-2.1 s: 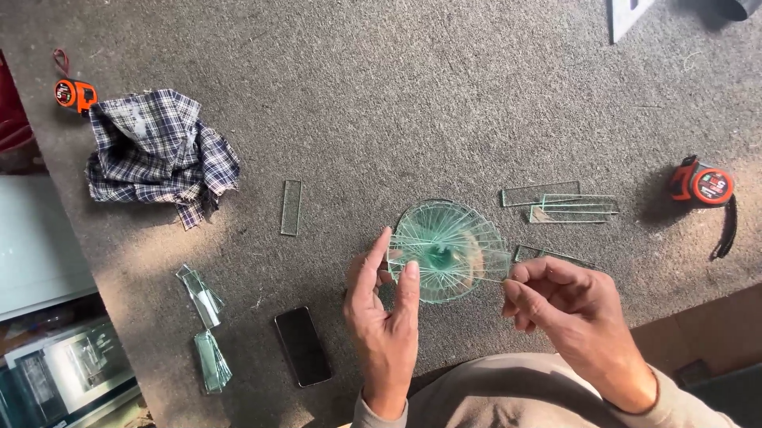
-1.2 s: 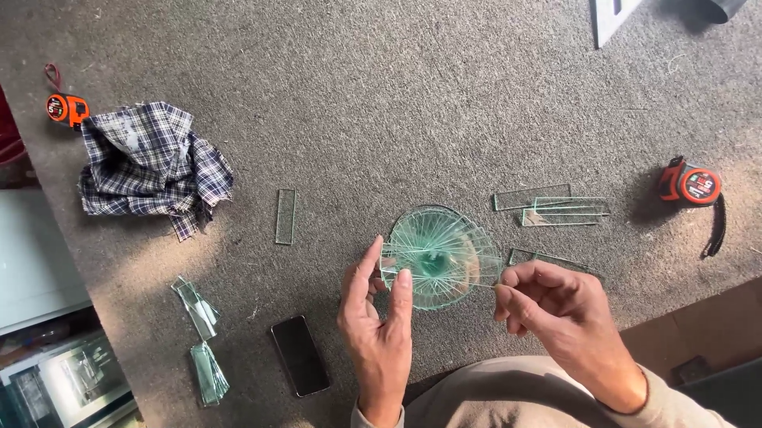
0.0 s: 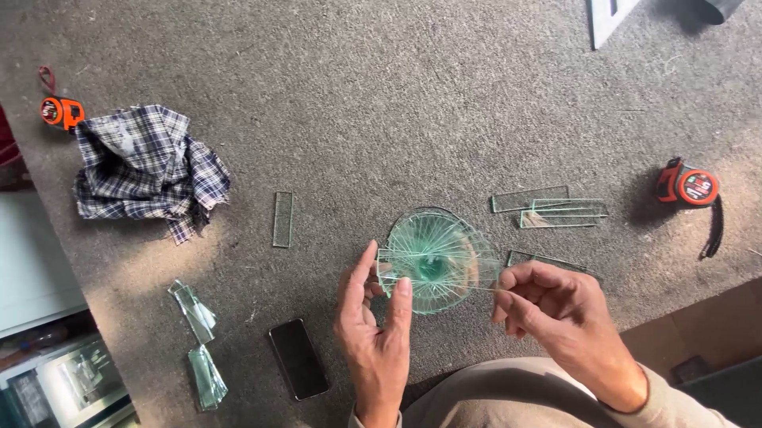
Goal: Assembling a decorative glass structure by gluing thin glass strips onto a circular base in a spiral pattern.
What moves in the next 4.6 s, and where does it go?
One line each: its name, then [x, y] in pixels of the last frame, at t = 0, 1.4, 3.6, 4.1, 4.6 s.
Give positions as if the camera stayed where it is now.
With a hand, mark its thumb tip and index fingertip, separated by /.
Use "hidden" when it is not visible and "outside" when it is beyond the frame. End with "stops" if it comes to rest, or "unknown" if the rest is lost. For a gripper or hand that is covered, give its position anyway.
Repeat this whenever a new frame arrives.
clear rectangular glass strip: [438, 270] [444, 268] [470, 320] [448, 302] outside
left hand: [401, 284]/[371, 247] [398, 288]/[364, 251] [529, 391]/[512, 391] [481, 296]/[485, 281] outside

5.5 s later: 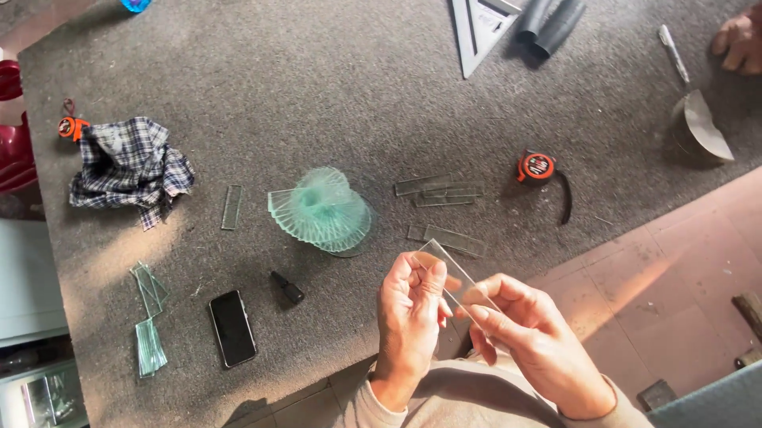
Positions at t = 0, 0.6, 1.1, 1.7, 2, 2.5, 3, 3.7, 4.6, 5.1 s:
clear rectangular glass strip: [460, 279] [560, 321] [609, 318] hidden hidden hidden hidden hidden hidden hidden
clear rectangular glass strip: [454, 241] [454, 241] [454, 241] [454, 241] [462, 238] [466, 254] [322, 244] [303, 198] [296, 191] [297, 190]
left hand: [441, 265]/[441, 272] [538, 299]/[541, 293] [563, 315]/[545, 288] [474, 329]/[458, 310] [441, 328]/[435, 339] [372, 315]/[371, 307] [277, 253]/[288, 246] [260, 216]/[272, 229] [272, 214]/[260, 194] [268, 202]/[259, 185]
right hand: [476, 306]/[475, 312] [552, 335]/[571, 351] [618, 348]/[617, 375] [583, 321]/[583, 318] [485, 266]/[493, 240] [487, 266]/[493, 275] [365, 250]/[375, 267] [346, 212]/[346, 232] [343, 206]/[344, 223] [350, 210]/[349, 227]

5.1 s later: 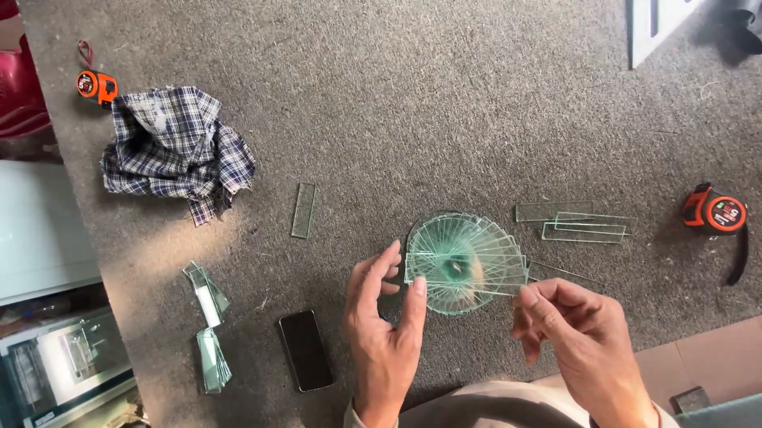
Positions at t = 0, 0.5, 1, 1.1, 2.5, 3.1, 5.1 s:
left hand: [418, 280]/[397, 245] [370, 262]/[404, 235] [390, 265]/[410, 241] [388, 267]/[409, 243] [457, 299]/[423, 221] [461, 287]/[459, 253] unknown
right hand: [524, 294]/[518, 314] [530, 296]/[522, 311] [523, 299]/[523, 315] [524, 298]/[522, 315] [548, 304]/[546, 314] [588, 312]/[593, 297] unknown

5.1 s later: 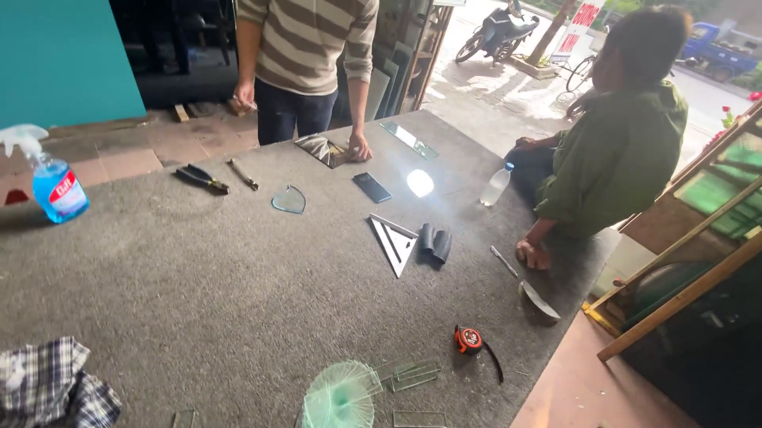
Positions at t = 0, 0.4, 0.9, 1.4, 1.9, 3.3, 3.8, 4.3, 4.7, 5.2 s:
small black glue bottle: hidden outside outside [378, 386] [369, 383] outside outside outside outside outside

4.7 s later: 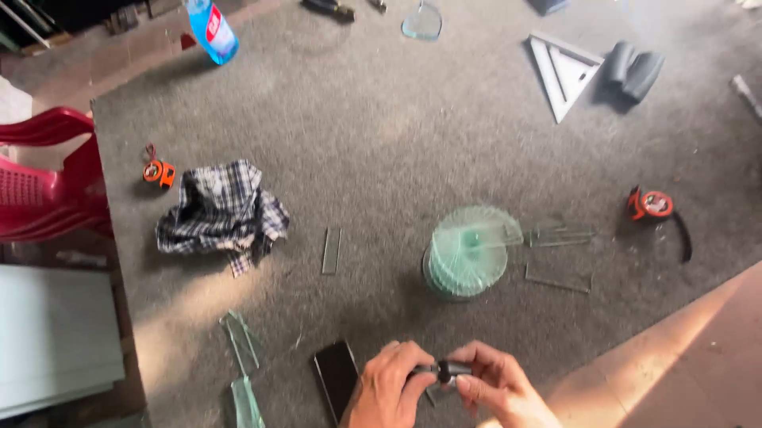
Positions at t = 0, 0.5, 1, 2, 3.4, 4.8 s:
clear rectangular glass strip: [450, 381] [452, 382] [453, 382] [479, 229] stops
small black glue bottle: [452, 370] [420, 339] [388, 316] hidden hidden hidden
small black bottle cap: [426, 371] [398, 339] [373, 327] hidden hidden hidden
left hand: [426, 373]/[424, 375] [396, 338]/[396, 331] [403, 343]/[395, 331] [444, 245]/[433, 225] [447, 236]/[435, 213] [444, 240]/[431, 218]
right hand: [456, 378]/[450, 369] [439, 371]/[438, 346] [464, 381]/[474, 367] [518, 259]/[512, 276] [523, 261]/[520, 274] [522, 263]/[521, 271]

